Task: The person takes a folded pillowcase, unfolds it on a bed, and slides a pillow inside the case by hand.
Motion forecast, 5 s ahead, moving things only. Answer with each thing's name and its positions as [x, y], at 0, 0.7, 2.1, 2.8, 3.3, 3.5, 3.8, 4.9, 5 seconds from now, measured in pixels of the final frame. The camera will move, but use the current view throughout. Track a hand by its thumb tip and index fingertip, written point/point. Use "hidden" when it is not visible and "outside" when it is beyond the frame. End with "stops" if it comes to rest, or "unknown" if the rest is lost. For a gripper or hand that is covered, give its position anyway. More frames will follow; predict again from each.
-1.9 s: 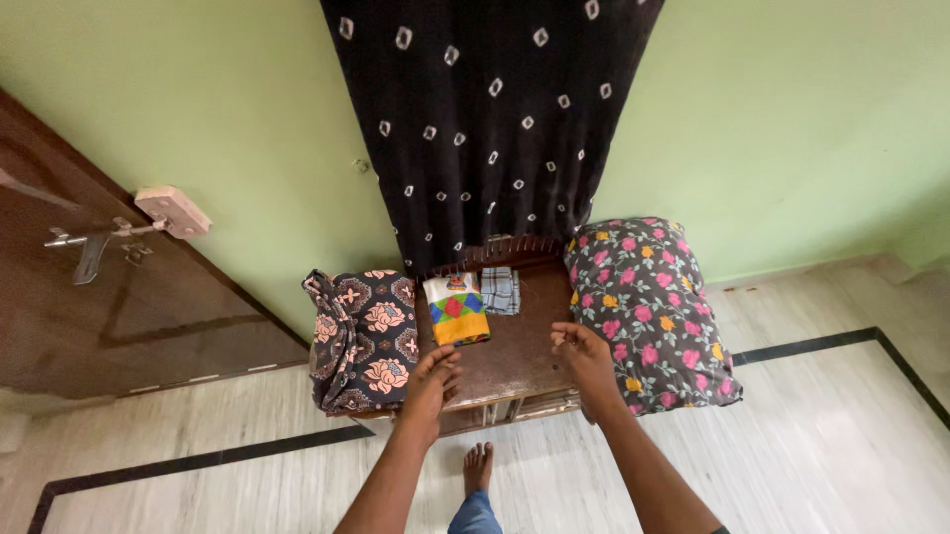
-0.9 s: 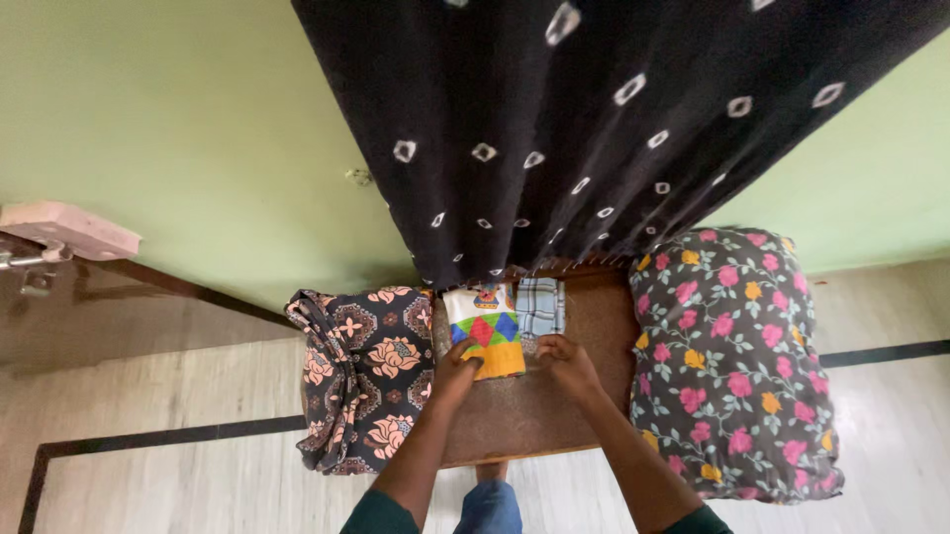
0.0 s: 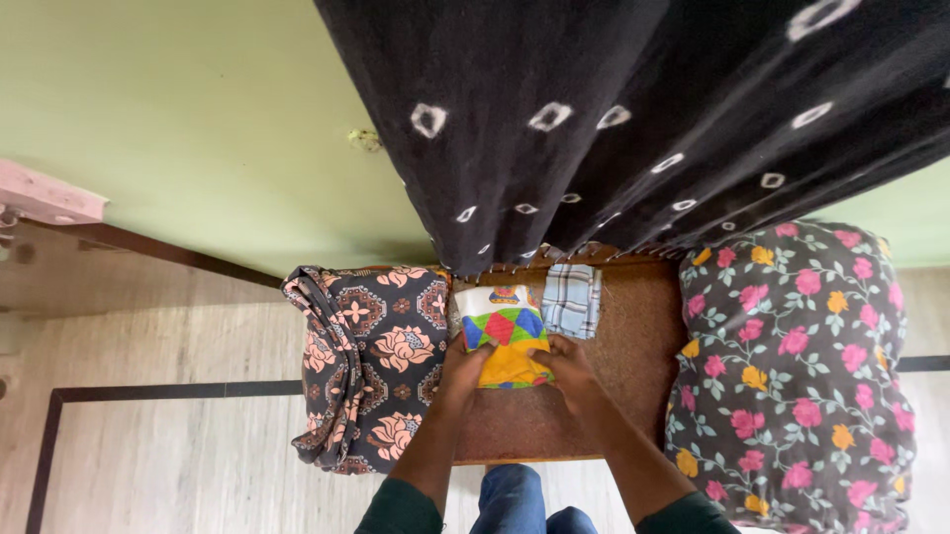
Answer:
colorful elephant-print pillowcase with yellow border: [503, 337] [537, 346] [654, 407] [772, 483] outside outside outside outside outside
left hand: [495, 340]/[490, 324] [533, 380]/[520, 346] outside/[742, 499] outside outside outside outside outside outside
right hand: [531, 352]/[528, 347] [594, 401]/[586, 365] outside outside outside outside outside unknown

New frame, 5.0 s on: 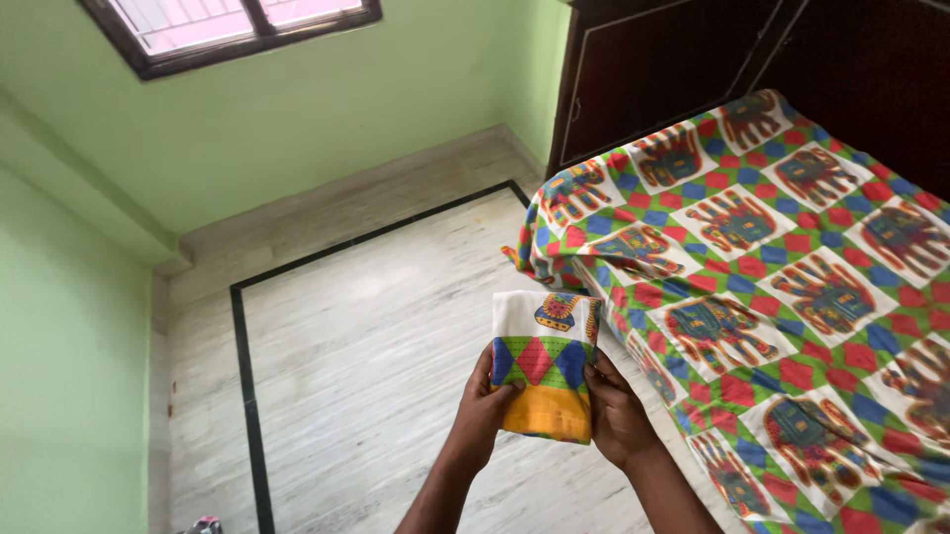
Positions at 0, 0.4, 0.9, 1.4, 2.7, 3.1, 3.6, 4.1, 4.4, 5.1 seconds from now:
colorful elephant-print pillowcase with yellow border: [545, 365] [596, 347] [686, 338] [768, 333] [940, 350] outside outside outside [934, 360] [892, 364]
left hand: [521, 384]/[509, 337] [572, 361]/[567, 316] [664, 350]/[658, 306] [746, 340]/[742, 302] [912, 344]/[917, 316] outside outside [932, 348]/[941, 337] [901, 352]/[906, 343] [862, 358]/[868, 351]
right hand: [589, 368]/[575, 341] [643, 355]/[629, 330] [733, 353]/[729, 329] [821, 359]/[813, 339] outside outside outside outside outside [911, 390]/[909, 389]

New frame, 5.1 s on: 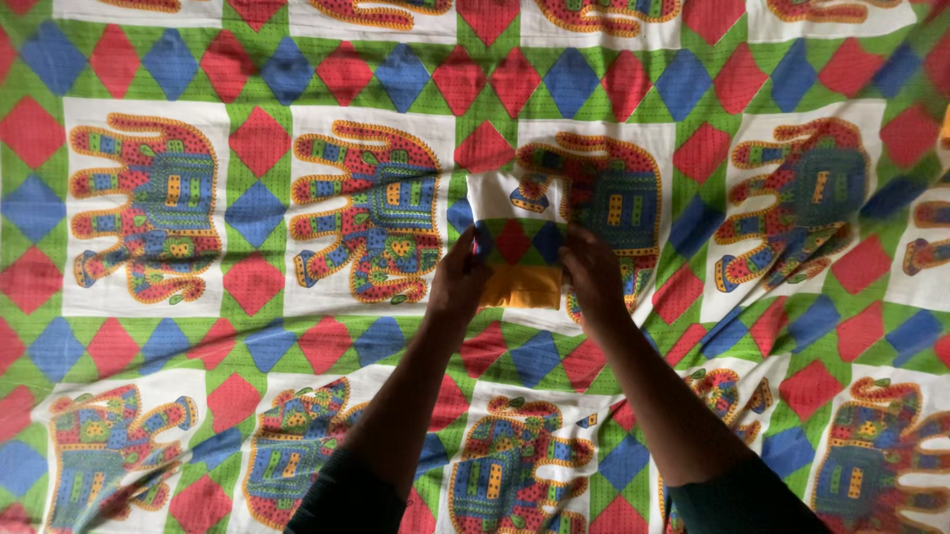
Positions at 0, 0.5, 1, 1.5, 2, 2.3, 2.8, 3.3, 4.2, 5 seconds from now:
colorful elephant-print pillowcase with yellow border: [518, 240] [506, 220] [510, 223] [510, 223] [516, 229] [521, 230] [523, 218] [509, 185] [505, 153] [505, 151]
left hand: [485, 271]/[484, 229] [487, 271]/[452, 231] [486, 273]/[458, 238] [491, 277]/[463, 242] [483, 278]/[465, 243] [483, 273]/[476, 253] [475, 242]/[473, 245] [458, 124]/[473, 115] [470, 186]/[464, 179] [505, 208]/[502, 176]
right hand: [564, 252]/[563, 234] [563, 255]/[563, 232] [554, 250]/[557, 254] [567, 269]/[559, 249] [559, 245]/[562, 253] [551, 256]/[565, 261] [569, 219]/[572, 216] [583, 134]/[565, 127] [501, 156]/[492, 147] [503, 161]/[477, 136]

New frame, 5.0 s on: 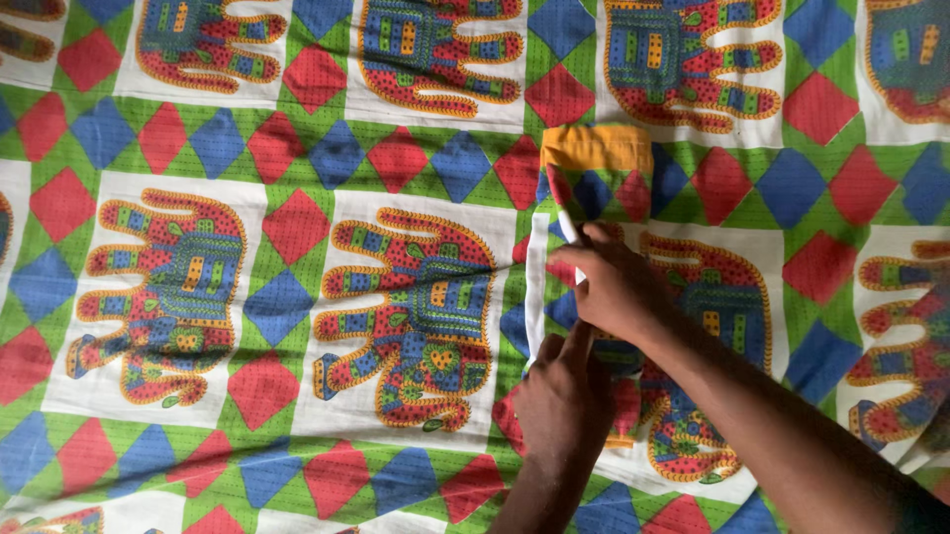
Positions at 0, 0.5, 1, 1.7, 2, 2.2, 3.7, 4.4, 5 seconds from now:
colorful elephant-print pillowcase with yellow border: [594, 282] [623, 271] [645, 291] [650, 289] [653, 295] [633, 309] [502, 375] [524, 354] [545, 317]
left hand: [591, 358]/[588, 314] [715, 367]/[708, 321] [642, 370]/[639, 350] [544, 380]/[525, 373] [530, 379]/[518, 383] [501, 368]/[491, 370] [393, 299]/[377, 282] [531, 248]/[527, 226] [578, 188]/[583, 183]
right hand: [585, 287]/[554, 255] [697, 261]/[703, 213] [748, 296]/[771, 247] [720, 408]/[744, 387] [725, 437]/[725, 423] [681, 460]/[685, 460] [570, 298]/[567, 290] [605, 234]/[617, 226] [634, 194]/[664, 189]

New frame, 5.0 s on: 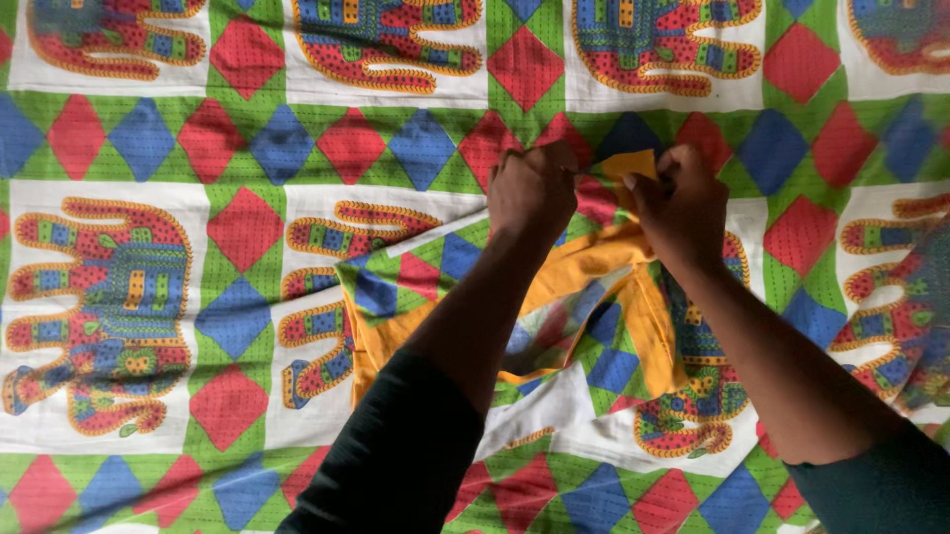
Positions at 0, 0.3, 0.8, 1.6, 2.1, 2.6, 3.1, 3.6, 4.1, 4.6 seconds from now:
colorful elephant-print pillowcase with yellow border: [537, 311] [527, 318] [525, 340] [521, 355] [526, 372] [535, 395] [558, 413] [565, 439] [556, 470] [565, 444]
left hand: [569, 170]/[574, 164] [559, 194]/[558, 167] [423, 353]/[406, 331] [393, 420]/[387, 408] [380, 461]/[379, 425] outside/[411, 516] outside outside outside/[403, 509] [417, 415]/[423, 383]
right hand: [631, 175]/[663, 169] [645, 198]/[677, 178] [650, 309]/[680, 271] [679, 379]/[672, 355] [715, 426]/[703, 394] [742, 478]/[715, 450] outside outside [712, 409]/[705, 385] [678, 319]/[696, 289]

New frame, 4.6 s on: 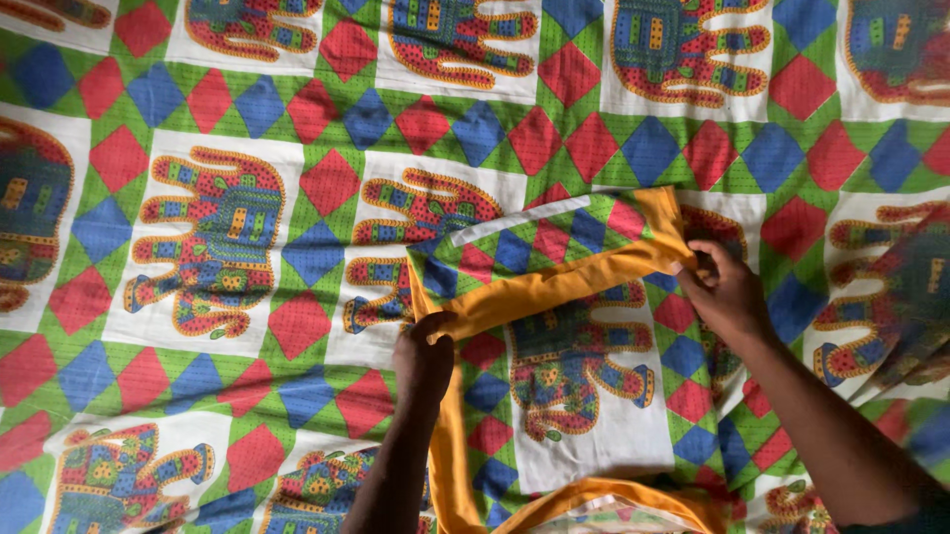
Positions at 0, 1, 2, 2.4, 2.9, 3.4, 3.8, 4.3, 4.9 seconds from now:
colorful elephant-print pillowcase with yellow border: [572, 374] [550, 299] [556, 331] stops
left hand: [444, 337]/[451, 311] [376, 145]/[376, 137] [416, 253]/[423, 240] [449, 280]/[455, 269] [433, 323]/[443, 306] [407, 373]/[407, 325] [367, 442]/[383, 378] [381, 508]/[398, 430] outside
right hand: [677, 271]/[693, 247] [653, 96]/[662, 82] [659, 216]/[658, 183] [665, 256]/[652, 235] [654, 328]/[651, 289] [723, 364]/[724, 308] [760, 419]/[764, 353] outside/[812, 465] outside

